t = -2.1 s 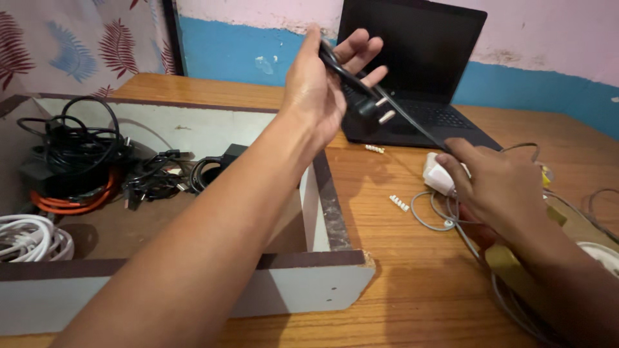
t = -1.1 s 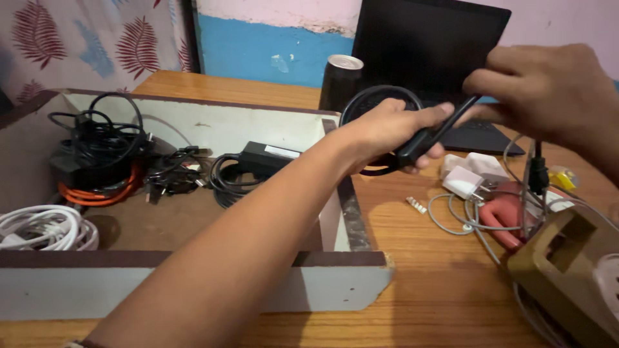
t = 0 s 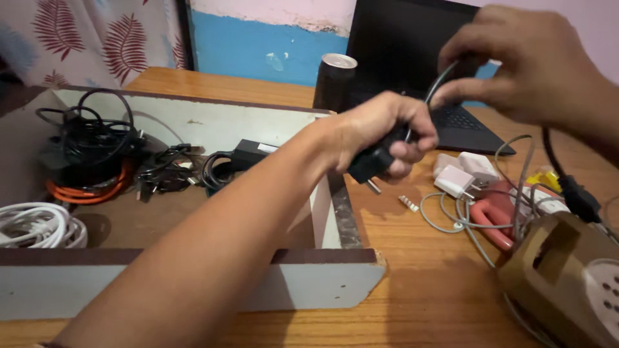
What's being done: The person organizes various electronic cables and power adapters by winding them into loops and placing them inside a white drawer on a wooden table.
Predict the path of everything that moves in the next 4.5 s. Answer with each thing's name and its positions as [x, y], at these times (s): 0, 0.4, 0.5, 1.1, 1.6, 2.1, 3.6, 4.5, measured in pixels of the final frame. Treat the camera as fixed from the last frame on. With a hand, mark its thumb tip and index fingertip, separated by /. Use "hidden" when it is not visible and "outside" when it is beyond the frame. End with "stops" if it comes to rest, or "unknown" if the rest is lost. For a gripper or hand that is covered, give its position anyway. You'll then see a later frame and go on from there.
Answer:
black power cord: [401, 130] [394, 102] [394, 104] [411, 98] [413, 86] [418, 113] [400, 91] [437, 111]
left hand: [428, 131]/[420, 145] [409, 82]/[388, 106] [404, 74]/[384, 99] [398, 60]/[395, 82] [367, 16]/[370, 76] [394, 33]/[408, 97] [363, 19]/[362, 62] [403, 47]/[401, 96]
right hand: [439, 104]/[446, 65] [407, 72]/[393, 54] [414, 60]/[389, 60] [410, 33]/[412, 65] [429, 46]/[423, 75] [436, 73]/[420, 106] [419, 130]/[392, 125] [482, 121]/[499, 130]

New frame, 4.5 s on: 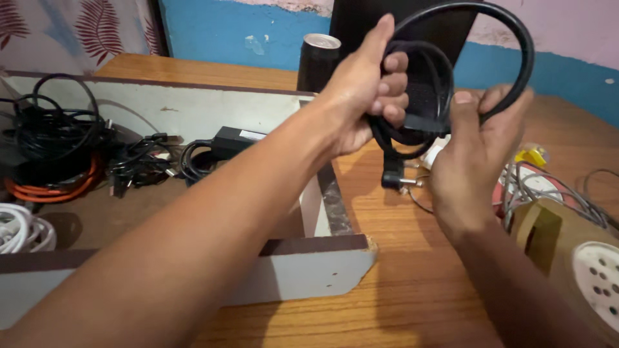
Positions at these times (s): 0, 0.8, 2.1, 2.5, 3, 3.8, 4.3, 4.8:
black power cord: [426, 87] [433, 86] [389, 53] [401, 70] [413, 64] [442, 136] [425, 156] [434, 121]
left hand: [389, 18]/[388, 71] [383, 6]/[387, 56] outside/[343, 36] [367, 3]/[362, 56] outside/[377, 56] [434, 48]/[430, 99] [458, 61]/[423, 124] [435, 46]/[415, 95]
right hand: [472, 95]/[489, 105] [446, 105]/[447, 64] [505, 121]/[514, 134] [519, 108]/[513, 135] [437, 97]/[402, 100] [504, 66]/[476, 98] [437, 127]/[430, 119] [541, 68]/[508, 95]

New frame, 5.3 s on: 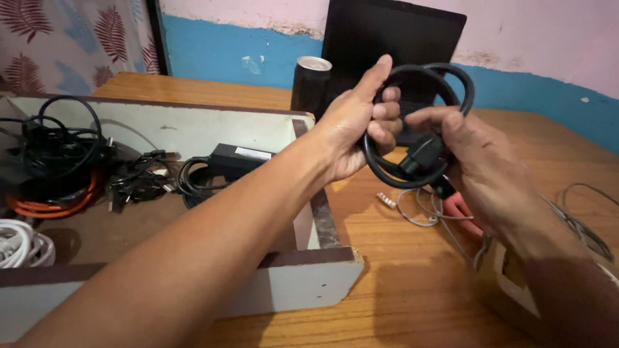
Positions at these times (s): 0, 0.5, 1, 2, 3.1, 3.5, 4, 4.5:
black power cord: [416, 128] [423, 130] [420, 132] [415, 132] [390, 149] [400, 116] [306, 95] [221, 154]
left hand: [386, 54]/[384, 97] [407, 64]/[397, 104] [406, 63]/[390, 102] [396, 67]/[382, 104] [403, 86]/[376, 117] [391, 54]/[357, 97] [281, 44]/[286, 73] [200, 159]/[197, 174]
right hand: [456, 111]/[413, 121] [434, 133]/[455, 113] [462, 111]/[441, 91] [448, 132]/[437, 128] [393, 151]/[398, 161] [396, 151]/[390, 147] [328, 121]/[361, 72] [233, 148]/[236, 121]

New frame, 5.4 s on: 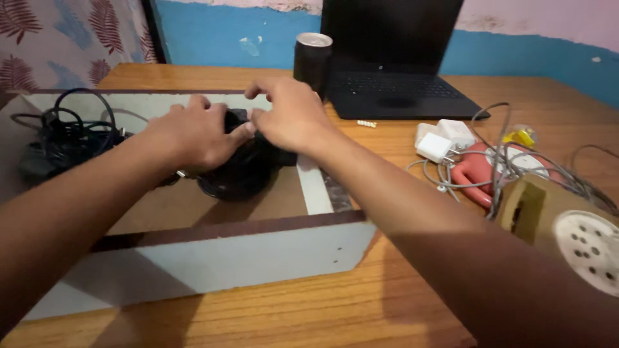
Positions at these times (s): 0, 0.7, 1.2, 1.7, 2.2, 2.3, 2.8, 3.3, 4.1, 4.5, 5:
black power cord: [240, 145] [221, 143] stops
white spiral cable protector: [389, 174] [389, 174] [389, 174] hidden hidden hidden [396, 157] [382, 141] [377, 135] [375, 128] [367, 125]
thin grey cable: [427, 175] [427, 175] [427, 175] [427, 175] [427, 175] [427, 175] [427, 175] [408, 188] [411, 187] [410, 193] [405, 190]
left hand: [253, 129]/[222, 110] [377, 164]/[370, 124] [355, 173]/[371, 143] [352, 185]/[363, 154] [364, 198]/[364, 165] [369, 193]/[366, 162] [382, 167]/[378, 145] [377, 143]/[375, 137] [379, 139]/[366, 130] [370, 129]/[369, 128] [365, 131]/[356, 134]
right hand: [251, 117]/[252, 97] [379, 166]/[384, 134] [375, 176]/[378, 147] [364, 150]/[369, 142] [372, 176]/[370, 164] [374, 178]/[371, 168] [387, 150]/[387, 138] [390, 138]/[390, 130] [403, 135]/[400, 135] [387, 165]/[384, 148] [408, 170]/[405, 168]

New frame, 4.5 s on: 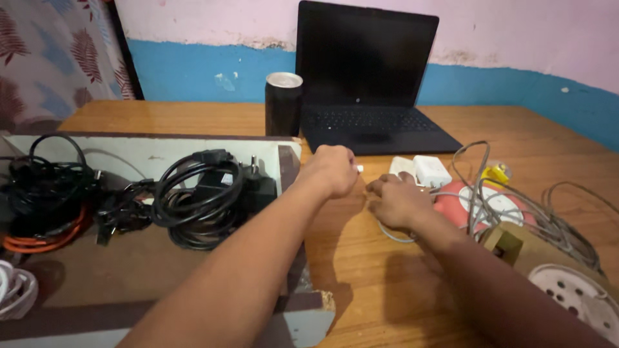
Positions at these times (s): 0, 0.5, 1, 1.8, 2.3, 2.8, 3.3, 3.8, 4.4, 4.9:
white spiral cable protector: [359, 168] [351, 164] hidden hidden hidden [345, 191] [353, 180] stops
thin grey cable: [399, 230] [394, 228] [395, 229] [397, 230] [397, 233] [395, 230] [393, 230] [398, 226] [419, 217] [412, 220]
red round extension reel: [486, 209] [486, 209] [486, 209] [486, 209] [486, 209] [486, 209] [486, 209] [486, 209] [515, 215] [496, 223]
left hand: [354, 167]/[354, 166] [350, 170]/[341, 172] [349, 185]/[354, 184] [343, 186]/[339, 196] [343, 187]/[342, 197] [355, 171]/[358, 183] [356, 170]/[364, 173] stops
right hand: [374, 202]/[371, 184] [396, 206]/[393, 204] [406, 205]/[404, 204] [395, 216]/[390, 207] [422, 241]/[400, 229] [394, 201]/[391, 197] [372, 201]/[382, 198] [423, 235]/[410, 230] [444, 224]/[436, 217] [415, 211]/[412, 194]

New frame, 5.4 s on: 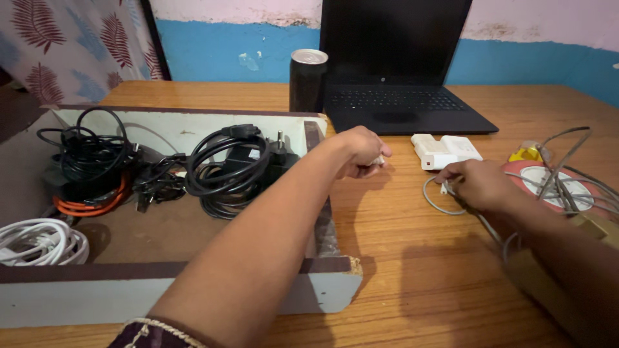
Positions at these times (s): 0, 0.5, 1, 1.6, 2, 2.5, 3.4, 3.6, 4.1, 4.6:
white spiral cable protector: [378, 160] hidden hidden [387, 145] [386, 161] [383, 166] hidden hidden hidden hidden
small white USB charger: [439, 162] [439, 162] [439, 162] [439, 162] [420, 164] [406, 166] [372, 173] stops
off-white charger: [426, 145] [426, 145] [426, 145] [426, 145] [426, 145] [426, 145] [426, 145] [415, 142] [416, 146] [377, 145]
left hand: [382, 148]/[389, 155] [402, 134]/[387, 167] [389, 143]/[390, 162] [397, 127]/[384, 152] [403, 154]/[386, 163] [397, 162]/[388, 167] [378, 125]/[377, 130] [377, 126]/[375, 129] [376, 124]/[372, 123] [377, 125]/[375, 130]
right hand: [449, 186]/[439, 180] [442, 191]/[436, 185] [437, 149]/[439, 138] [423, 173]/[424, 154] [426, 179]/[432, 175] [406, 167]/[413, 152] [406, 165]/[409, 144] [407, 162]/[415, 140] [405, 162]/[415, 150] [382, 157]/[384, 135]

